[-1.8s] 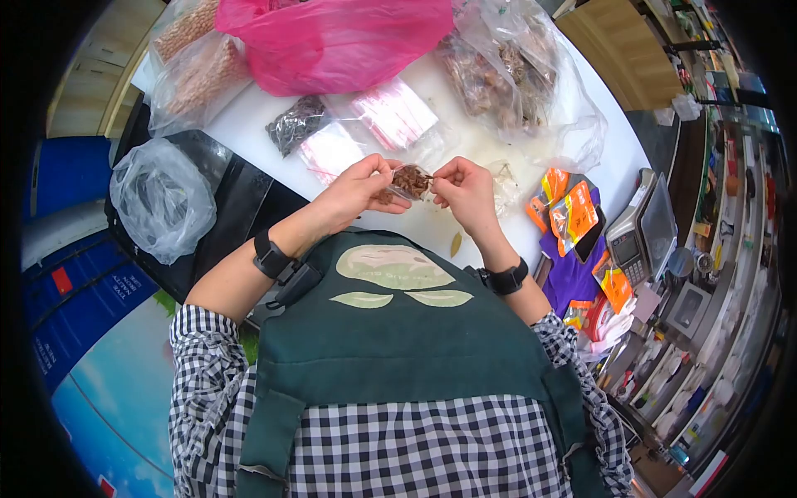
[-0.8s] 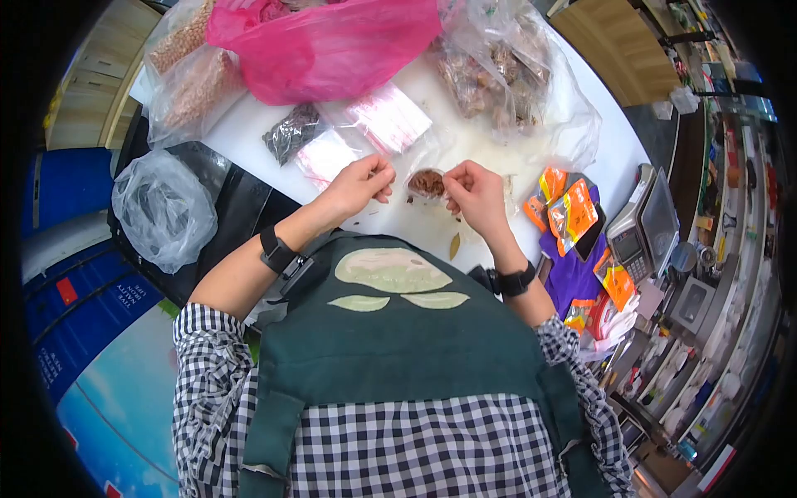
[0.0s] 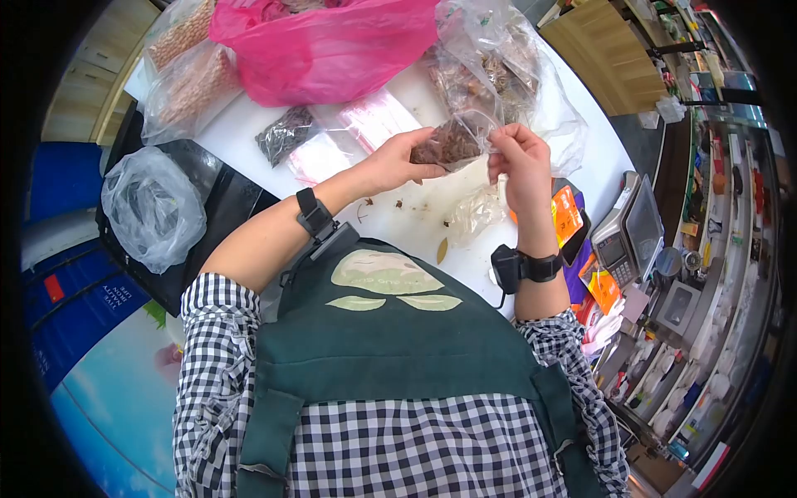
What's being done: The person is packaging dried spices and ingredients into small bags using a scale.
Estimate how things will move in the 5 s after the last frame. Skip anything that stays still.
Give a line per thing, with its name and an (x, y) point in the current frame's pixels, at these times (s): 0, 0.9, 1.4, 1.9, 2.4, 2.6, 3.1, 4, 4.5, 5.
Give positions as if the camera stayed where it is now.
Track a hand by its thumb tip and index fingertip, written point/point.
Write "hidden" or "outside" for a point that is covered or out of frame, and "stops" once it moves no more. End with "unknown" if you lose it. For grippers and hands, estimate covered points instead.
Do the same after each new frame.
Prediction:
small clear zip bag of star anise: (453, 142) (451, 168) (452, 159) (439, 137) (435, 152) (431, 178) (427, 169) (417, 138) (412, 127) (431, 97)
left hand: (440, 174)/(447, 140) (428, 168)/(442, 149) (426, 164)/(432, 116) (424, 159)/(422, 109) (423, 160)/(429, 128) (422, 148)/(426, 131) (400, 119)/(407, 124) (402, 146)/(419, 121) (387, 128)/(414, 109) (349, 133)/(355, 118)
right hand: (496, 134)/(496, 132) (486, 146)/(479, 133) (487, 121)/(488, 118) (470, 140)/(475, 119) (454, 157)/(454, 127) (447, 168)/(444, 146) (463, 140)/(464, 136) (467, 132)/(465, 120) (443, 142)/(458, 117) (455, 90)/(461, 92)

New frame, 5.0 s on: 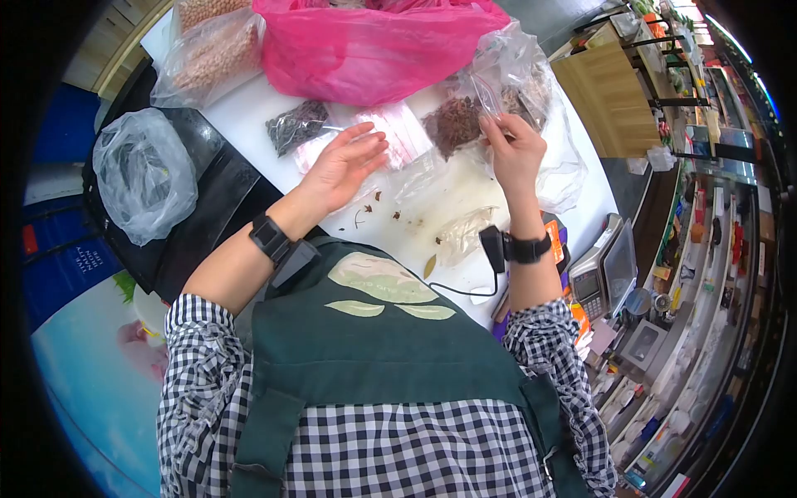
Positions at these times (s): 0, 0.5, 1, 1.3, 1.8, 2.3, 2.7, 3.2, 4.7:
small clear zip bag of star anise: (458, 122) (446, 111) stops
loose star anise pieces: (379, 205) (379, 205) (379, 205) (379, 205) (372, 213) (378, 212) (379, 221) (396, 221) (409, 227)
left hand: (373, 140)/(378, 126) (337, 177)/(336, 164) (338, 237)/(354, 221) (349, 229)/(358, 216) (361, 225)/(379, 201) (365, 228)/(380, 212) (375, 224)/(378, 219) (391, 223)/(391, 216) (375, 216)/(373, 206)
right hand: (483, 120)/(487, 122) (481, 124)/(489, 116) (429, 257)/(431, 243) (442, 252)/(446, 239) (401, 224)/(400, 216) (399, 223)/(398, 215) (399, 229)/(399, 221) (403, 218)/(397, 217) (420, 217)/(413, 218)

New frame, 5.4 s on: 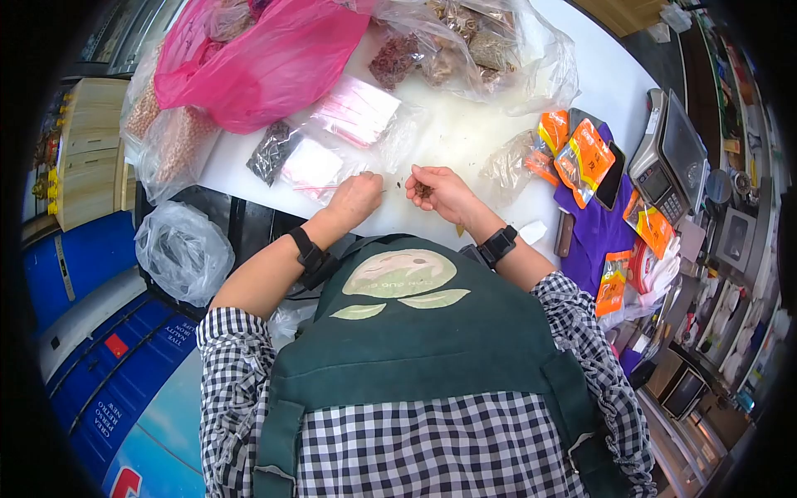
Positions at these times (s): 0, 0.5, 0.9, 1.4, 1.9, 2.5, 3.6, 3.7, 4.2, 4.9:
small clear zip bag of star anise: (396, 60) (396, 60) (396, 60) (396, 60) (400, 71) (439, 138) (431, 160) (439, 163) (449, 203) (466, 223)
loose star anise pieces: (423, 190) (423, 195) (433, 192) hidden hidden (506, 150) hidden hidden hidden hidden
left hand: (377, 193)/(374, 188) (404, 189)/(401, 186) (392, 187)/(395, 182) (402, 89)/(399, 74) (422, 28)/(401, 16) (423, 114)/(420, 113) (436, 154)/(432, 147) (444, 173)/(447, 153) (456, 215)/(460, 210) (479, 241)/(478, 236)
right hand: (416, 166)/(411, 185) (412, 169)/(405, 191) (423, 167)/(418, 186) (454, 127)/(452, 147) (485, 110)/(494, 94) (493, 132)/(491, 131) (445, 183)/(458, 172) (454, 192)/(464, 188) (615, 222)/(616, 221) (612, 258)/(620, 255)

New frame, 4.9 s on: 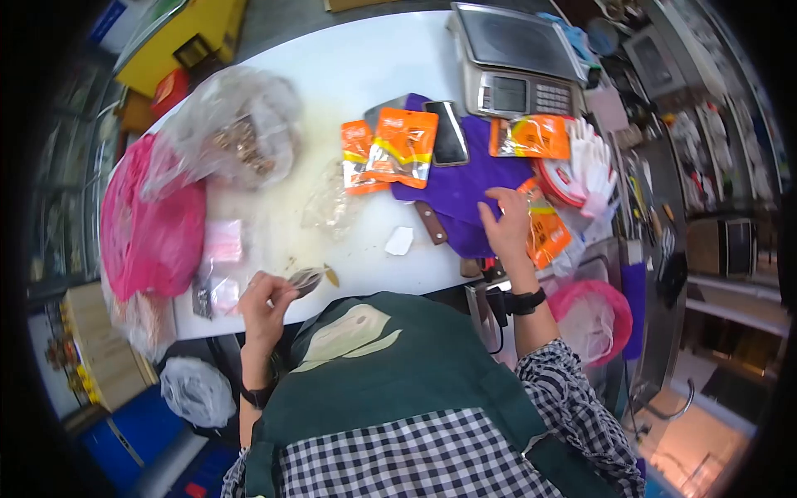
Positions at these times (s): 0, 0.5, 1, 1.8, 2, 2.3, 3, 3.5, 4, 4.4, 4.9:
small clear zip bag of star anise: (305, 280) (281, 306) (276, 296) (289, 279) (301, 255) (312, 268) (311, 264) (310, 261) (309, 267) stops
orange spice packet: (357, 157) (357, 157) (377, 126) (527, 36) (527, 36) (527, 36) (519, 42) (516, 44) (517, 44) (529, 50) (517, 159)
left hand: (293, 293)/(285, 291) (275, 319)/(266, 318) (268, 310)/(261, 311) (275, 289)/(265, 289) (287, 273)/(275, 274) (294, 278)/(281, 277) unknown
right hand: (483, 207)/(488, 197) (371, 182)/(367, 175) (414, 126)/(421, 129) (381, 154)/(387, 154) (357, 196)/(362, 192) (411, 143)/(410, 147) (530, 58)/(514, 76) (556, 61)/(537, 78) (528, 57)/(515, 75) (540, 64)/(533, 72) (556, 176)/(559, 182)

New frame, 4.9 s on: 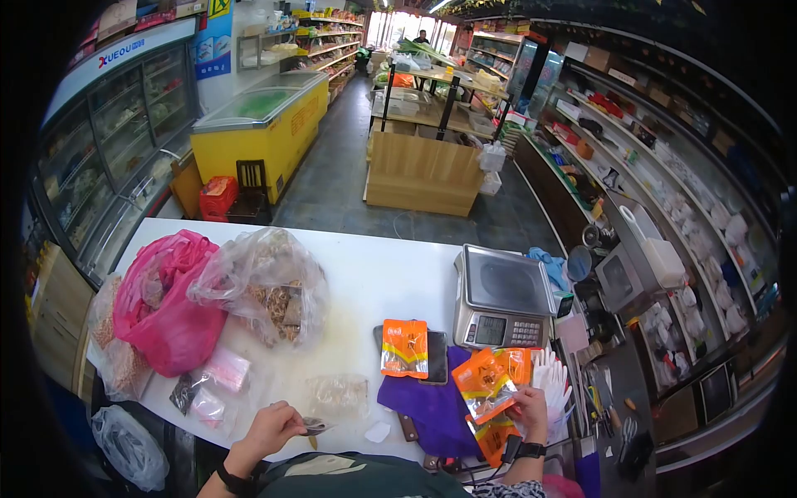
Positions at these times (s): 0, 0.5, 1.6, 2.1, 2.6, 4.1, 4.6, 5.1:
small clear zip bag of star anise: (311, 426) (346, 426) (494, 285) (496, 284) (496, 284) (487, 288) (273, 406) (244, 408)
left hand: (305, 432)/(297, 426) (339, 429)/(333, 422) (266, 427)/(263, 424) (281, 426)/(278, 423) (277, 431)/(274, 429) (273, 434)/(269, 431) (249, 416)/(245, 378) (227, 432)/(231, 408)
right hand: (514, 396)/(516, 401) (364, 434)/(362, 411) (506, 302)/(500, 303) (474, 354)/(466, 356) (483, 329)/(477, 333) (481, 278)/(477, 286) (279, 393)/(281, 391) (221, 408)/(226, 391)

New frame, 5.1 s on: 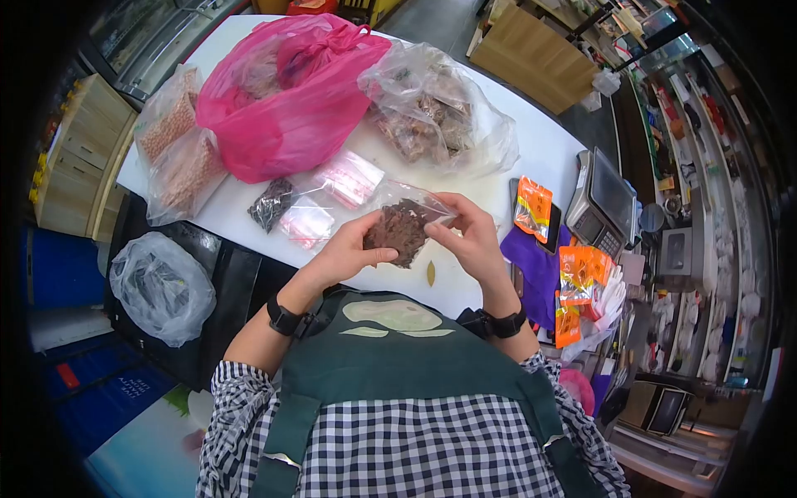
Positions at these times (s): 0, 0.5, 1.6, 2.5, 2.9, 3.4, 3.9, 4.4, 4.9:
small clear zip bag of star anise: (402, 227) (384, 208) (383, 142) (383, 142) (383, 142) (383, 142) (383, 142) hidden hidden
large pink plastic bag: (284, 97) (284, 97) (284, 97) (283, 99) (272, 99) (270, 100) (260, 106) (252, 102) (237, 77)
small pink bag with blue print: hidden hidden (225, 99) (225, 99) (235, 109) (258, 87) (273, 70) (268, 85) (242, 81)
left hand: (397, 256)/(400, 224) (356, 227)/(364, 205) (276, 227)/(274, 212) (222, 161)/(216, 152) (215, 160)/(206, 150) (211, 156)/(202, 147) (211, 163)/(203, 152) (202, 143)/(177, 111) (170, 163)/(141, 82)
right hand: (427, 223)/(429, 202) (415, 178)/(407, 181) (409, 131)/(415, 126) (265, 120)/(275, 118) (240, 120)/(228, 101) (293, 88)/(285, 71) (312, 74)/(306, 55) (308, 89)/(302, 77) (277, 92)/(275, 83)

